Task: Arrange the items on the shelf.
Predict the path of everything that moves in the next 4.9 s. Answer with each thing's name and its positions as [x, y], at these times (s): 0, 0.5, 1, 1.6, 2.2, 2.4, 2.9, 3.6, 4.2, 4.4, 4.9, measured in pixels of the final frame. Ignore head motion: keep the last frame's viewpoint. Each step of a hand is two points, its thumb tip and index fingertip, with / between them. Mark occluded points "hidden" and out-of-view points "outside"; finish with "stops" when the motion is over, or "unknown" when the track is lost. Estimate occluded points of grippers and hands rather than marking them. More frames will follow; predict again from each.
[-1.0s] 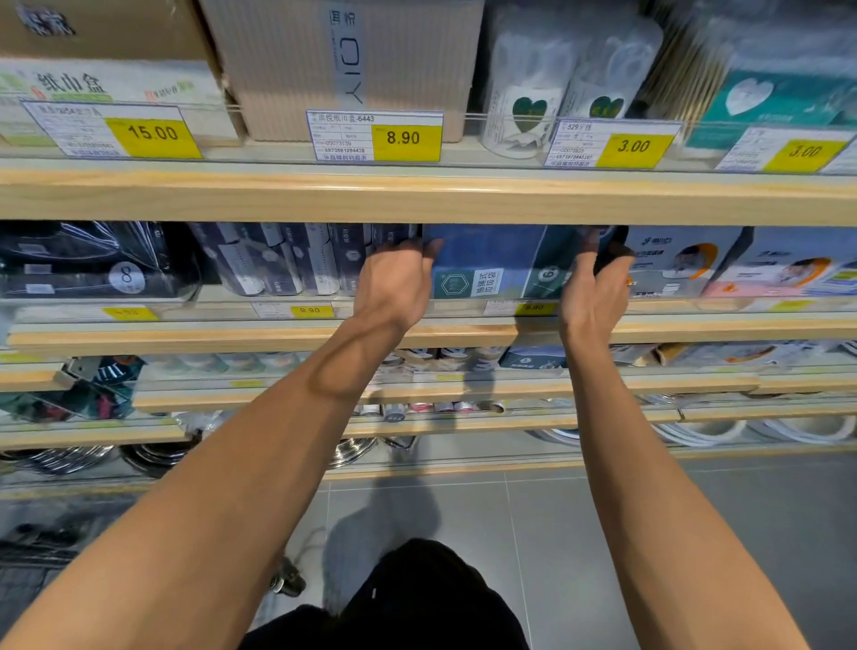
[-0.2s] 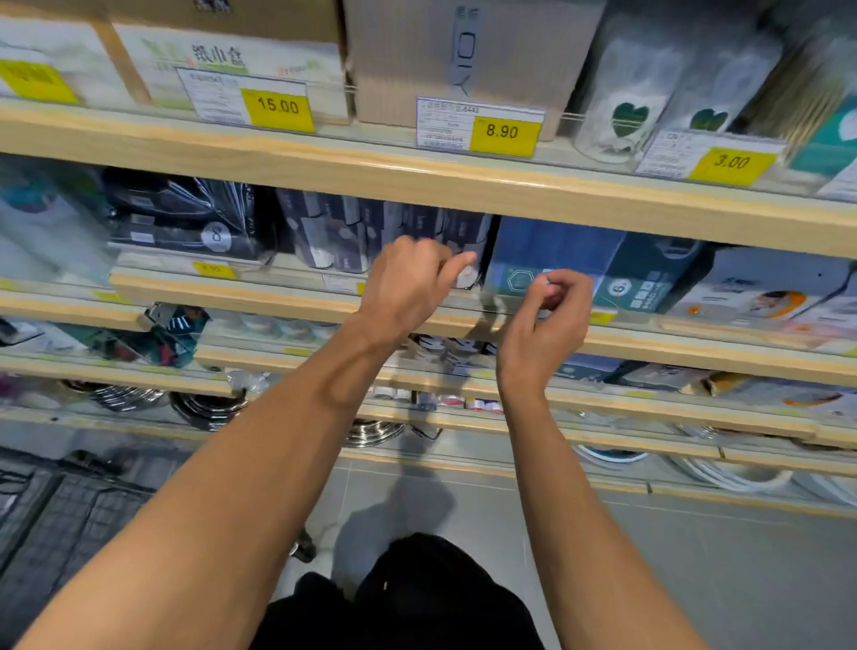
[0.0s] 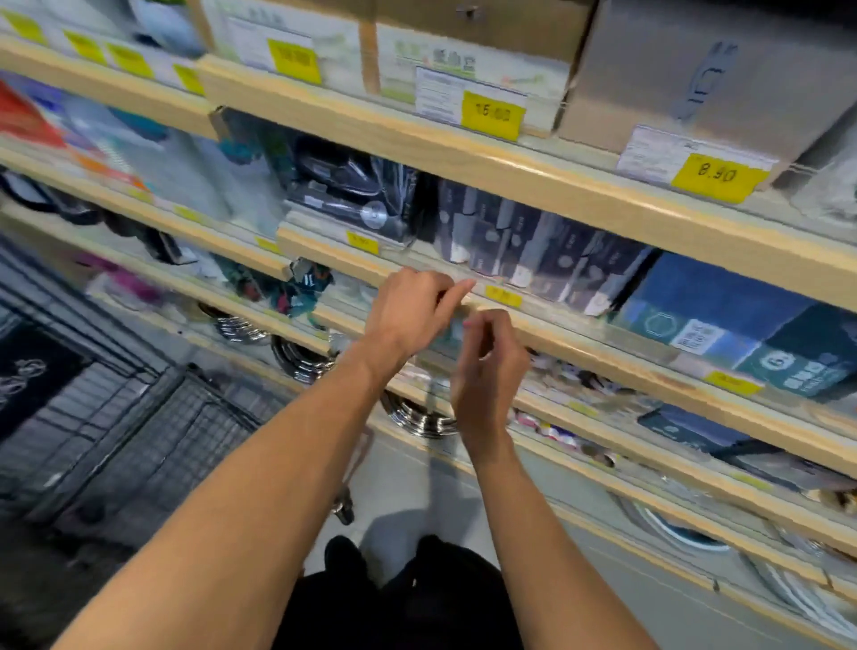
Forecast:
black wire shopping cart: [120, 429] [120, 429] [111, 467] [36, 419] outside outside outside outside stops
pack of clear plastic cups: [244, 174] [244, 174] [244, 174] [244, 174] [244, 174] [244, 174] [244, 174] [272, 201] [283, 207] stops
left hand: [473, 280]/[437, 320] [24, 464]/[39, 488] outside outside outside outside outside [134, 132]/[144, 177] [166, 150]/[174, 171] [162, 148]/[161, 166] [137, 127]/[144, 157]
right hand: [480, 315]/[466, 333] [156, 401]/[168, 405] [149, 419]/[147, 398] [143, 325]/[156, 315] [6, 338]/[36, 299] outside/[16, 302] outside [222, 176]/[267, 190] [253, 180]/[273, 164] [242, 174]/[281, 166] [244, 183]/[279, 173]

